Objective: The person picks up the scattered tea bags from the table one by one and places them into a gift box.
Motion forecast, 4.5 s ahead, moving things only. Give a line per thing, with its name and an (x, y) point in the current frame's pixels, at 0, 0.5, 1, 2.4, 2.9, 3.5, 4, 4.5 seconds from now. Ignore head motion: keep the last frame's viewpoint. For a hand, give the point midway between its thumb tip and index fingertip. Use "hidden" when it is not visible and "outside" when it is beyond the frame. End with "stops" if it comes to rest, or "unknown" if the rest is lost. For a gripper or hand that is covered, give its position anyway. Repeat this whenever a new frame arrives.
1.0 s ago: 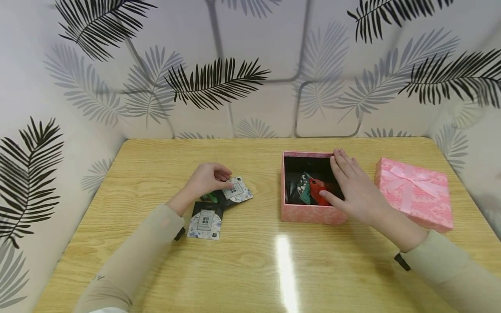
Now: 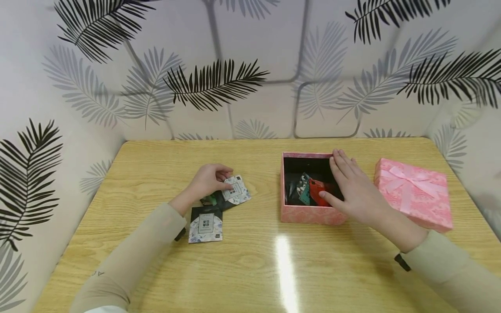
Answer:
white and black tea bag: (233, 193) (232, 189) (232, 185) (267, 158) (295, 160) (309, 174) (313, 182) (308, 192)
left hand: (236, 177) (233, 173) (231, 171) (259, 147) (284, 152) (301, 165) (306, 170) (306, 173)

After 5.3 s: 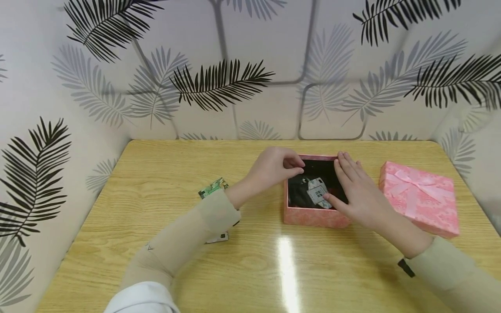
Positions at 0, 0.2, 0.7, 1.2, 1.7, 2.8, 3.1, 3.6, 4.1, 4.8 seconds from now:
white and black tea bag: (219, 237) (219, 237) (219, 237) (219, 237) (219, 237) (219, 237) (206, 227) (208, 226) (206, 228) (212, 219)
left hand: (300, 168) (291, 168) (260, 169) (230, 174) (209, 186) (210, 205) (212, 207) (214, 208) (213, 209) (214, 199)

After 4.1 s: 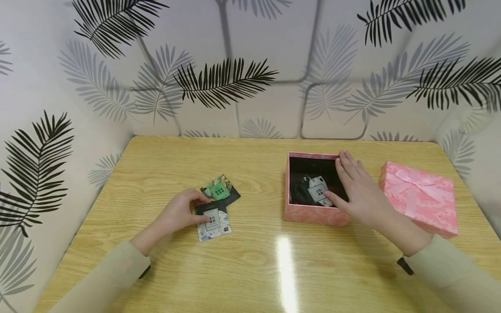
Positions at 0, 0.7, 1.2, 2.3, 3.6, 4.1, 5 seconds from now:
white and black tea bag: (213, 221) (219, 214) (225, 191) (282, 164) (310, 183) (316, 191) (320, 193)
left hand: (215, 207) (216, 197) (218, 180) (267, 157) (306, 166) (312, 174) (308, 170)

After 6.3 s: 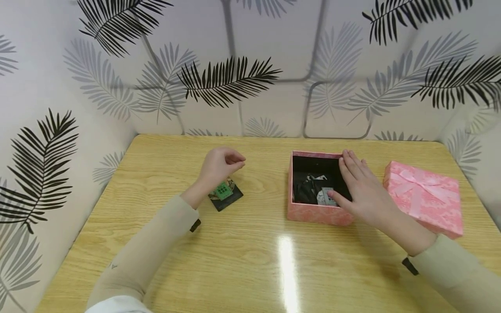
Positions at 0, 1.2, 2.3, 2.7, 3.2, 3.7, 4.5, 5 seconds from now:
green and black tea bag: (224, 192) (224, 192) (224, 192) (225, 192) (225, 190) (227, 185) (240, 171) (258, 159)
left hand: (247, 161) (224, 173) (228, 180) (229, 180) (228, 177) (226, 173) (233, 159) (250, 147)

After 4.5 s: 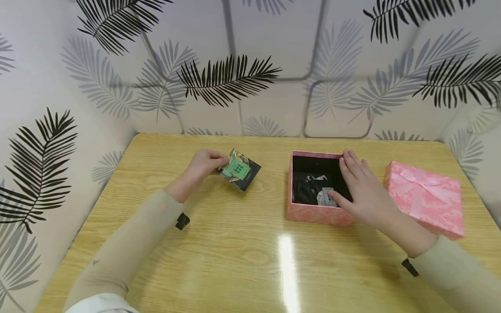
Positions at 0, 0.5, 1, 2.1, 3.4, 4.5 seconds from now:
green and black tea bag: (239, 170) (258, 155) (288, 155) (317, 171) (325, 190) (324, 191)
left hand: (232, 159) (250, 146) (275, 145) (310, 159) (319, 176) (314, 172)

